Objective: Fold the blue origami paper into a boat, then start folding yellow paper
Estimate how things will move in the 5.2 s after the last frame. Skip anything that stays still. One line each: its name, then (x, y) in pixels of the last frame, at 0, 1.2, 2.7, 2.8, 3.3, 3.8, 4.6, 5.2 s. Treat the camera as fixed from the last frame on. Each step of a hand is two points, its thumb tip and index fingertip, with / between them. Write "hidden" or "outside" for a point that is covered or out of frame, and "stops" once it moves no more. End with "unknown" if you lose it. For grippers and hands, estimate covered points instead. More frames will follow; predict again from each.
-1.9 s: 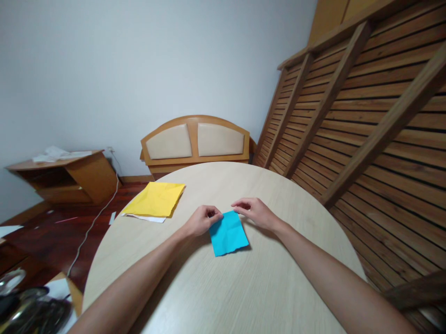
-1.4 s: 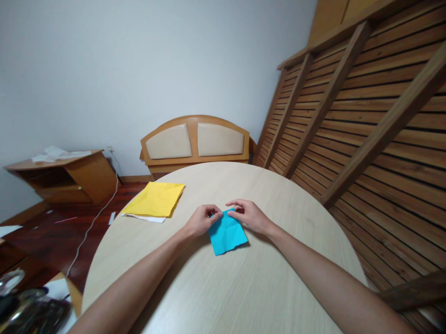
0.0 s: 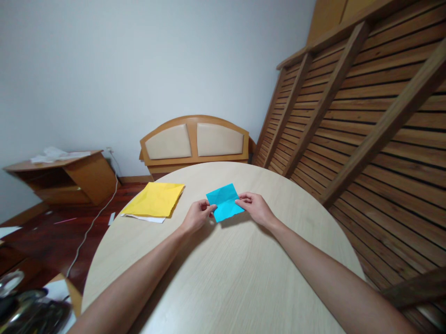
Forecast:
blue origami paper: (225, 202) (235, 230) (235, 236) (235, 236) (231, 234) (224, 230) (229, 224) (227, 223)
left hand: (220, 206)/(216, 211) (225, 216)/(227, 221) (224, 218)/(223, 223) (225, 217)/(223, 224) (222, 217)/(221, 223) (220, 207)/(220, 213) stops
right hand: (234, 202)/(235, 199) (230, 210)/(229, 203) (228, 216)/(229, 217) (228, 216)/(228, 217) (231, 212)/(232, 215) (228, 214)/(224, 211) (234, 207)/(231, 207) (233, 208)/(230, 205)

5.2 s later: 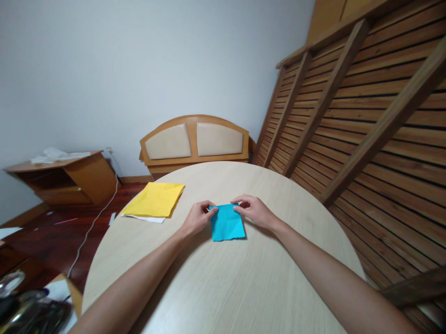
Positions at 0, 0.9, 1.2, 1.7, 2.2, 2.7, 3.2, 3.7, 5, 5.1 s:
blue origami paper: (227, 223) (229, 214) (232, 213) (227, 207) (222, 223) (220, 226) (218, 236) (216, 247) (215, 251) (216, 251)
left hand: (219, 208)/(218, 212) (219, 209)/(220, 203) (218, 209)/(219, 209) (215, 202)/(216, 206) (217, 205)/(216, 206) (212, 208)/(219, 209) (221, 211)/(219, 212) (225, 216)/(224, 221) (220, 223)/(223, 225) (220, 222)/(221, 225)
right hand: (233, 208)/(230, 205) (235, 202)/(235, 203) (235, 199)/(234, 199) (235, 201)/(236, 200) (237, 202)/(236, 199) (243, 204)/(236, 202) (234, 208)/(232, 207) (230, 216)/(228, 214) (230, 222)/(228, 225) (231, 221)/(229, 224)

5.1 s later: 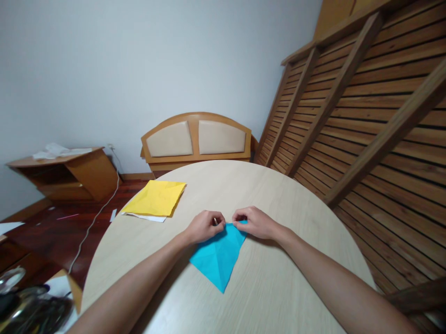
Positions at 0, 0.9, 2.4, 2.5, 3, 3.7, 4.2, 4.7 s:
blue origami paper: (220, 255) (221, 256) (222, 239) (224, 234) (235, 224) (236, 219) (233, 216) (228, 208)
left hand: (223, 225)/(225, 228) (228, 226)/(229, 229) (226, 211)/(221, 218) (226, 208)/(222, 215) (227, 208)/(222, 205) (224, 208)/(223, 207) (222, 206)/(223, 202) (217, 200)/(217, 199)
right hand: (235, 224)/(234, 227) (235, 224)/(233, 226) (241, 203)/(239, 199) (238, 206)/(237, 194) (239, 206)/(240, 189) (240, 203)/(237, 200) (240, 203)/(238, 197) (238, 212)/(240, 193)

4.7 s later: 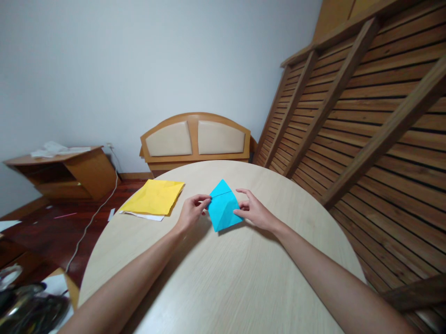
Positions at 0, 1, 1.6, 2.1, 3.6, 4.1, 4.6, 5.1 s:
blue origami paper: (224, 207) (227, 201) (229, 211) stops
left hand: (213, 199)/(213, 198) (211, 199)/(213, 198) (219, 205)/(218, 207) (215, 201)/(216, 200) (219, 208)/(220, 208) (224, 212)/(225, 213) (224, 215)/(226, 217) (220, 208)/(221, 211)
right hand: (233, 211)/(235, 192) (231, 211)/(230, 194) (234, 206)/(235, 204) (237, 206)/(232, 203) (233, 210)/(231, 207) (229, 213)/(229, 213) (227, 214)/(228, 216) (233, 208)/(234, 210)

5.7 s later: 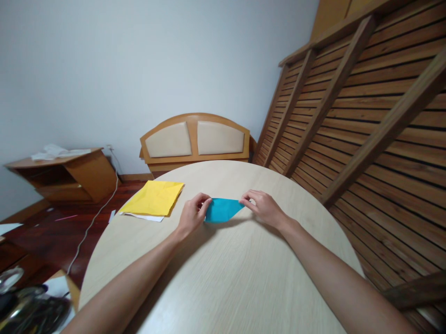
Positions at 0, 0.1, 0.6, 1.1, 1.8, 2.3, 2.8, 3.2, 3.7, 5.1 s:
blue origami paper: (222, 209) (221, 209) (218, 210) (223, 220) (225, 230) (218, 220) (219, 220) (227, 231) (228, 234) (241, 217)
left hand: (212, 199)/(212, 203) (211, 198)/(211, 202) (209, 196)/(209, 200) (216, 203)/(217, 207) (224, 209)/(223, 215) (213, 200)/(213, 204) (213, 201)/(212, 206) (226, 209)/(223, 215) (228, 212)/(226, 218) (218, 216)/(218, 217)
right hand: (239, 200)/(241, 204) (241, 199)/(243, 204) (244, 196)/(245, 201) (241, 196)/(240, 200) (230, 212)/(231, 217) (235, 207)/(240, 216) (239, 202)/(242, 209) (228, 212)/(227, 214) (228, 210)/(225, 213) (245, 201)/(244, 201)

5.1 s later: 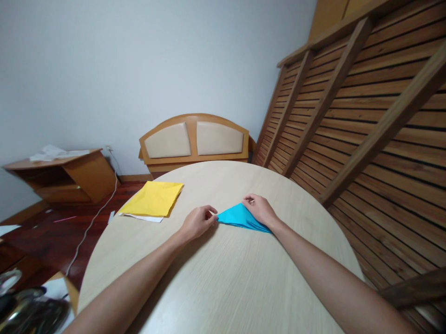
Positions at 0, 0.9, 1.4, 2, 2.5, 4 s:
blue origami paper: (240, 217) (227, 208) (226, 208) (227, 208) (229, 210) (228, 216)
left hand: (217, 216)/(217, 217) (213, 211)/(211, 210) (213, 210)/(210, 210) (211, 206)/(210, 210) (214, 206)/(212, 202) (224, 229)/(230, 224)
right hand: (243, 201)/(242, 201) (233, 217)/(232, 208) (234, 216)/(233, 207) (234, 215)/(233, 206) (237, 204)/(234, 201) (233, 214)/(229, 209)

